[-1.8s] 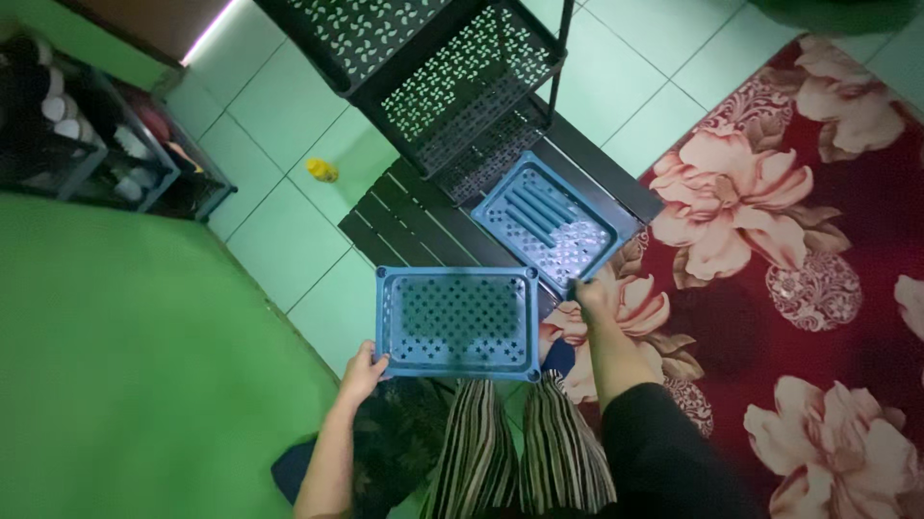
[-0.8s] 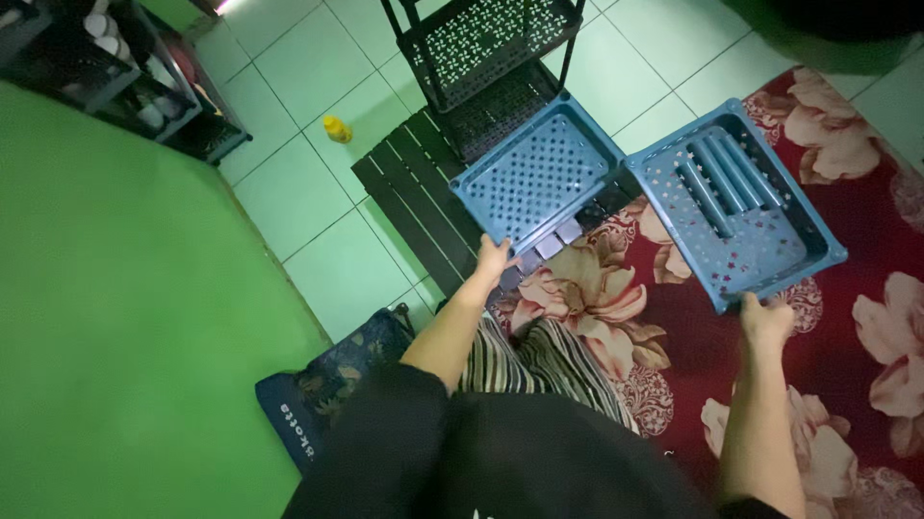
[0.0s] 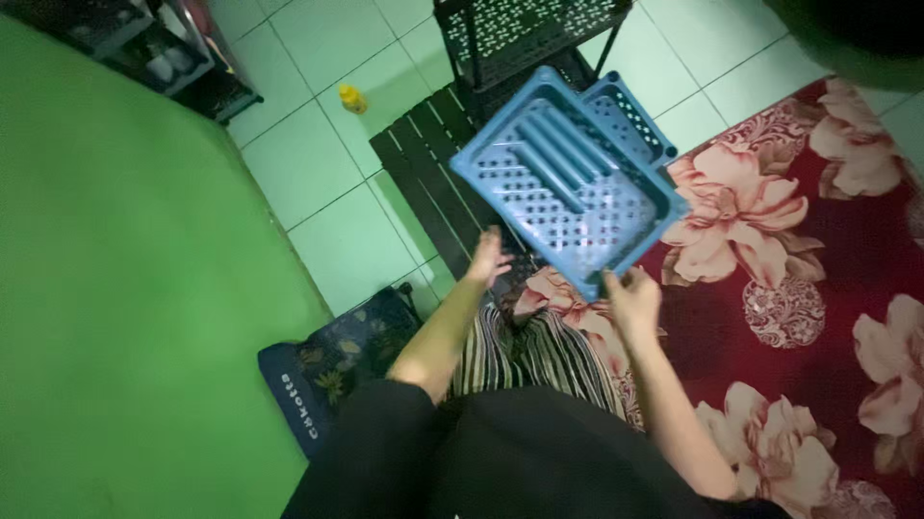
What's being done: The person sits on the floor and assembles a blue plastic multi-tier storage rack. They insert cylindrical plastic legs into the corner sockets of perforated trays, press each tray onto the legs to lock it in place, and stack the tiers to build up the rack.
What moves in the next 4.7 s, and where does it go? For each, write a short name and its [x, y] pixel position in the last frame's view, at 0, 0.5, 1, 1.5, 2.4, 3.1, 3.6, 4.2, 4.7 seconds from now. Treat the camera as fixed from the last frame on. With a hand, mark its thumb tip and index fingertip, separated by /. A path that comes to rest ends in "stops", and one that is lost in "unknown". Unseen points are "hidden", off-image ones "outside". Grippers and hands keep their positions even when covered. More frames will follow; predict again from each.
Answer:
blue perforated tray: [618, 130] [618, 130] [618, 130] [618, 130] [618, 130] [607, 178] [596, 168] [607, 181] [607, 181]
blue perforated tray: [569, 180] [454, 237] [476, 239] [478, 221] [490, 240] stops
blue cylindrical plastic leg: hidden hidden hidden hidden [493, 296] [754, 215] [692, 174] [733, 163] [726, 170]
left hand: [497, 228]/[500, 224] [362, 271]/[370, 268] [370, 291]/[373, 290] [370, 284]/[376, 281] [463, 253]/[444, 230] [566, 249]/[534, 215] [545, 246]/[519, 203] [568, 259]/[530, 214] [554, 256]/[528, 214]
right hand: [607, 274]/[613, 284] [491, 300]/[497, 301] [487, 298]/[498, 303] [491, 281]/[524, 277] [509, 318]/[508, 300] [727, 219]/[734, 220] [686, 161]/[682, 152] [726, 159]/[730, 155] [720, 164]/[744, 153]

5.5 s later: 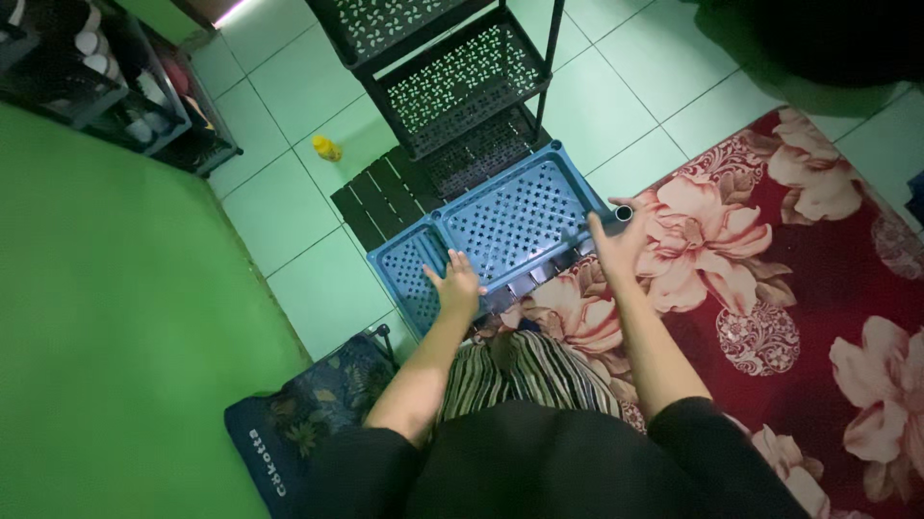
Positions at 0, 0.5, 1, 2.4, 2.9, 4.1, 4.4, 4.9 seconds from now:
blue cylindrical plastic leg: hidden hidden hidden hidden hidden [379, 314] [395, 320] [553, 305]
left hand: [483, 290]/[456, 253] [480, 292]/[457, 254] [481, 291]/[457, 254] [397, 301]/[393, 252] [421, 271]/[440, 227] [422, 245]/[447, 222] [426, 242]/[451, 222] [446, 251]/[463, 221]
right hand: [595, 219]/[617, 206] [615, 199]/[617, 211] [614, 204]/[620, 216] [458, 346]/[469, 337] [417, 303]/[427, 283] [396, 302]/[402, 289] [408, 323]/[412, 312] [540, 355]/[558, 346]

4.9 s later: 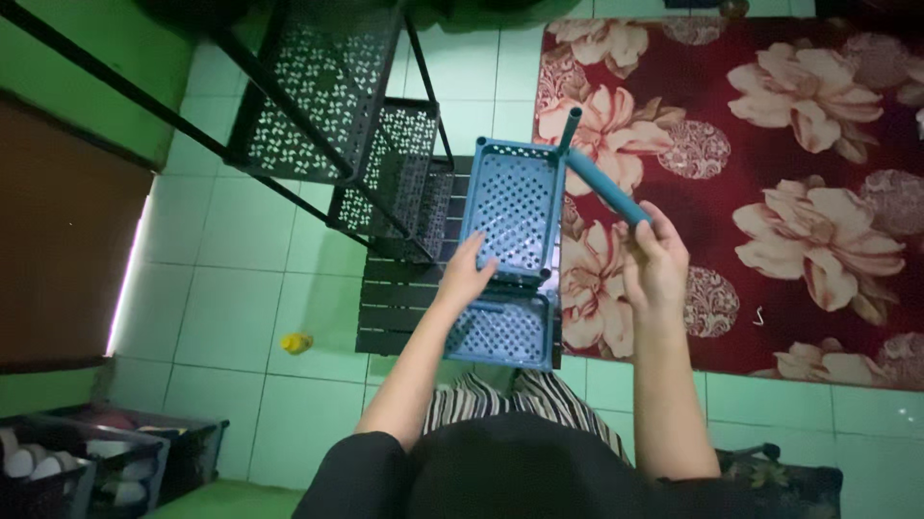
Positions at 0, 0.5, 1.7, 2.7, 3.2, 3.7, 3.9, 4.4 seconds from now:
blue cylindrical plastic leg: [608, 189] [560, 228] [632, 229] [575, 273] [565, 275] [563, 273] [563, 272] [571, 278]
left hand: [498, 256]/[485, 227] [537, 233]/[533, 196] [523, 280]/[506, 239] [504, 302]/[490, 266] [503, 304]/[492, 268] [502, 306]/[492, 266] [504, 309]/[496, 267] [497, 312]/[493, 269]
right hand: [643, 223]/[644, 207] [580, 255]/[562, 233] [636, 228]/[649, 216] [578, 274]/[585, 265] [563, 277]/[569, 268] [562, 279]/[567, 268] [560, 271]/[565, 264] [563, 259]/[566, 274]

